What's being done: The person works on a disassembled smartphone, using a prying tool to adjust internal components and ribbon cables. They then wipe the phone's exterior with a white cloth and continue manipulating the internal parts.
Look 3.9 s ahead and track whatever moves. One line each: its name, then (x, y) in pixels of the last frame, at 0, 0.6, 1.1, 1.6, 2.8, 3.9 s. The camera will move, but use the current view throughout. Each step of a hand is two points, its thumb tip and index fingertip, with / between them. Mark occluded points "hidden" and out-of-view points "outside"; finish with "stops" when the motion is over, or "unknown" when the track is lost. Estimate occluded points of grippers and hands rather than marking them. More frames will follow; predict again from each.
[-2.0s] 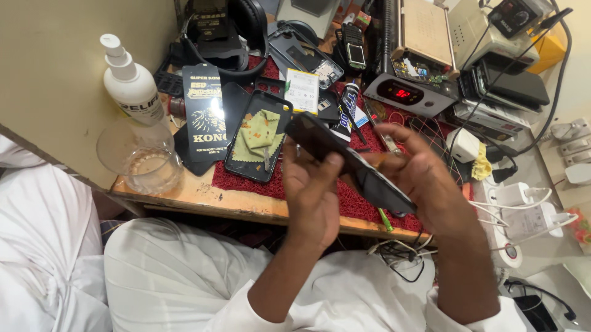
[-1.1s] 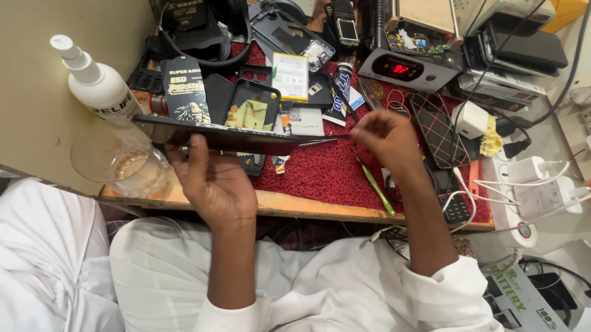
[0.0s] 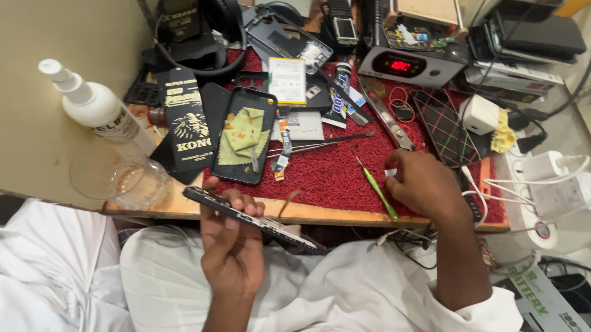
disassembled black smartphone: (253, 219) (267, 219) (273, 219) (278, 220) (301, 161) (314, 159)
thin white card: (356, 97) (356, 97) (356, 94) (371, 81) (360, 154) (376, 159)
left hand: (234, 220)/(214, 178) (244, 210)/(236, 176) (248, 207)/(243, 173) (255, 206)/(249, 173) (325, 167)/(276, 140) (341, 168)/(303, 142)
right hand: (387, 178)/(389, 164) (358, 111)/(359, 88) (349, 102)/(354, 83) (373, 96)/(386, 100) (340, 151)/(350, 136) (356, 150)/(366, 138)

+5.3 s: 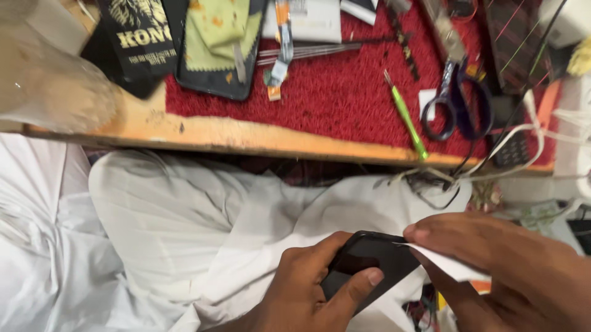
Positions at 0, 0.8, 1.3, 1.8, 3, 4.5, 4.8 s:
disassembled black smartphone: (371, 269) (358, 286) (360, 287) (361, 291) (363, 300) (359, 305) (359, 306)
thin white card: (447, 264) (417, 261) (414, 262) (414, 251) (418, 253) (436, 261) (439, 263)
left hand: (373, 276)/(371, 250) (368, 286)/(364, 264) (371, 288)/(370, 269) (374, 298)/(371, 270) (368, 301)/(368, 279) (361, 305)/(364, 286) (360, 303)/(364, 286)
right hand: (436, 276)/(422, 224) (413, 273)/(403, 229) (411, 267)/(403, 228) (395, 258)/(393, 226) (404, 268)/(401, 248) (414, 275)/(412, 256) (416, 276)/(415, 258)

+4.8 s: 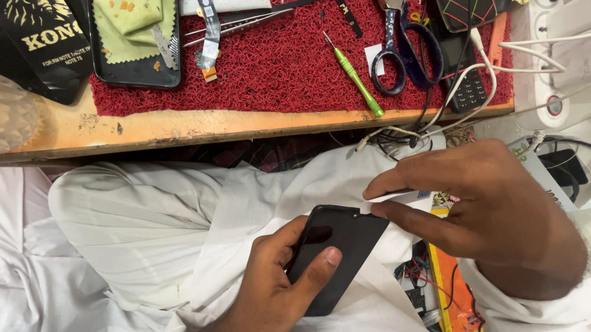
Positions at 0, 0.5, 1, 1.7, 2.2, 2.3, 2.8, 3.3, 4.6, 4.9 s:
disassembled black smartphone: (335, 258) (336, 253) (358, 213) (358, 189) (346, 172) (339, 161) (316, 83) (304, 22) (300, 7) (304, 7)
thin white card: (399, 197) (396, 213) (511, 259) (536, 255) (513, 238) (501, 227) (442, 104) (406, 19) outside outside
left hand: (334, 254)/(339, 240) (338, 253)/(336, 231) (415, 237)/(433, 219) (419, 223)/(459, 212) (395, 214)/(426, 193) (385, 197)/(410, 176) (332, 109)/(349, 65) (307, 63)/outside (317, 38)/outside (320, 42)/outside
right hand: (380, 215)/(375, 197) (392, 232)/(378, 198) (525, 286)/(534, 256) (510, 280)/(528, 257) (488, 256)/(504, 227) (477, 237)/(494, 209) (424, 80)/(422, 81) outside outside outside

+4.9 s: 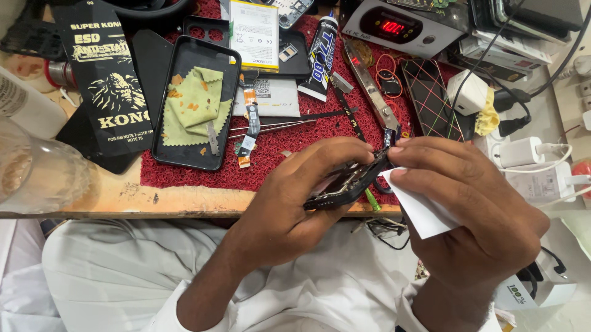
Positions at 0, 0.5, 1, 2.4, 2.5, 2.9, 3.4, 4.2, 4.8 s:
disassembled black smartphone: (342, 184) (345, 188) (353, 212) (361, 208) stops
thin white card: (421, 203) (424, 209) (446, 240) (449, 229) (449, 229) (451, 228) (452, 231) stops
left hand: (347, 200)/(365, 155) (349, 209)/(364, 164) (373, 251)/(390, 187) (391, 220)/(412, 197) (389, 220)/(410, 197) (393, 220)/(412, 195) (390, 218)/(410, 194) (391, 227)/(408, 196) (393, 229)/(408, 189)
right hand: (398, 189)/(402, 160) (396, 190)/(404, 167) (404, 220)/(428, 206) (420, 215)/(443, 216) (420, 216)/(442, 215) (422, 217)/(445, 213) (419, 218)/(444, 217) stops

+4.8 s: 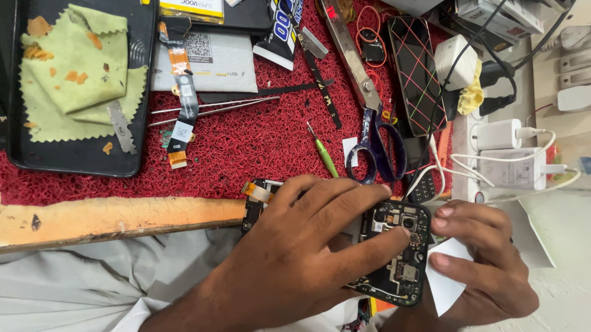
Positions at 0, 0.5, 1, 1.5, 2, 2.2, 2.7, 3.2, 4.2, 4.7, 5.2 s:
disassembled black smartphone: (336, 240) (330, 243) (284, 295) outside (314, 291) (336, 220) (320, 168) (263, 189) (262, 191) (304, 180) (327, 170)
thin white card: (449, 275) (465, 258) (421, 259) (397, 276) (479, 279) (504, 207) (469, 132) (391, 154) (403, 177) (468, 183) (489, 173)
left hand: (378, 277)/(404, 237) (378, 291)/(397, 229) (348, 291)/(362, 250) outside/(345, 294) (359, 324)/(372, 270) (386, 265)/(383, 197) (367, 217)/(330, 152) (309, 272)/(244, 152) (312, 274)/(248, 156) (368, 229)/(311, 158) (383, 210)/(350, 150)
right hand: (402, 252)/(436, 248) (434, 217)/(477, 202) (468, 258)/(395, 215) (397, 270)/(359, 231) (429, 259)/(402, 238) (438, 200)/(427, 186) (407, 156)/(396, 147) (322, 190)/(315, 174) (324, 193)/(329, 176) (373, 183)/(389, 167) (402, 166)/(410, 161)

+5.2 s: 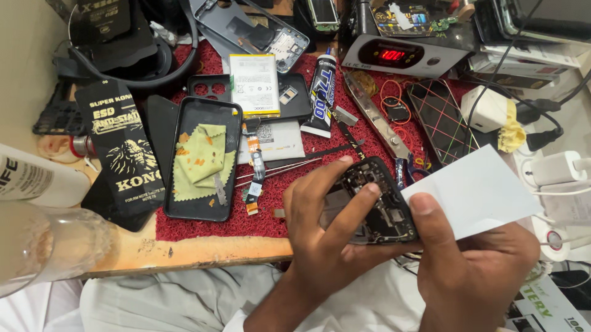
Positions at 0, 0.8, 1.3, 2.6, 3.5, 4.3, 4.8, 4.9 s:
disassembled black smartphone: (360, 205) (345, 224) (346, 234) (347, 199) (313, 208) (323, 201) (322, 191) (316, 198)
thin white card: (471, 194) (472, 175) (473, 184) (454, 168) (370, 159) (370, 159) (368, 156) (375, 158)
left hand: (417, 238)/(371, 187) (426, 250)/(400, 202) (428, 264)/(404, 214) (413, 250)/(359, 179) (374, 242)/(281, 169) (383, 215)/(306, 160) (382, 205)/(308, 148) (377, 215)/(299, 159)
right hand: (425, 199)/(434, 195) (458, 199)/(449, 187) (462, 213)/(450, 199) (423, 189)/(421, 180) (416, 143)/(425, 138) (379, 182)/(384, 159) (376, 187)/(386, 158) (395, 190)/(397, 159)

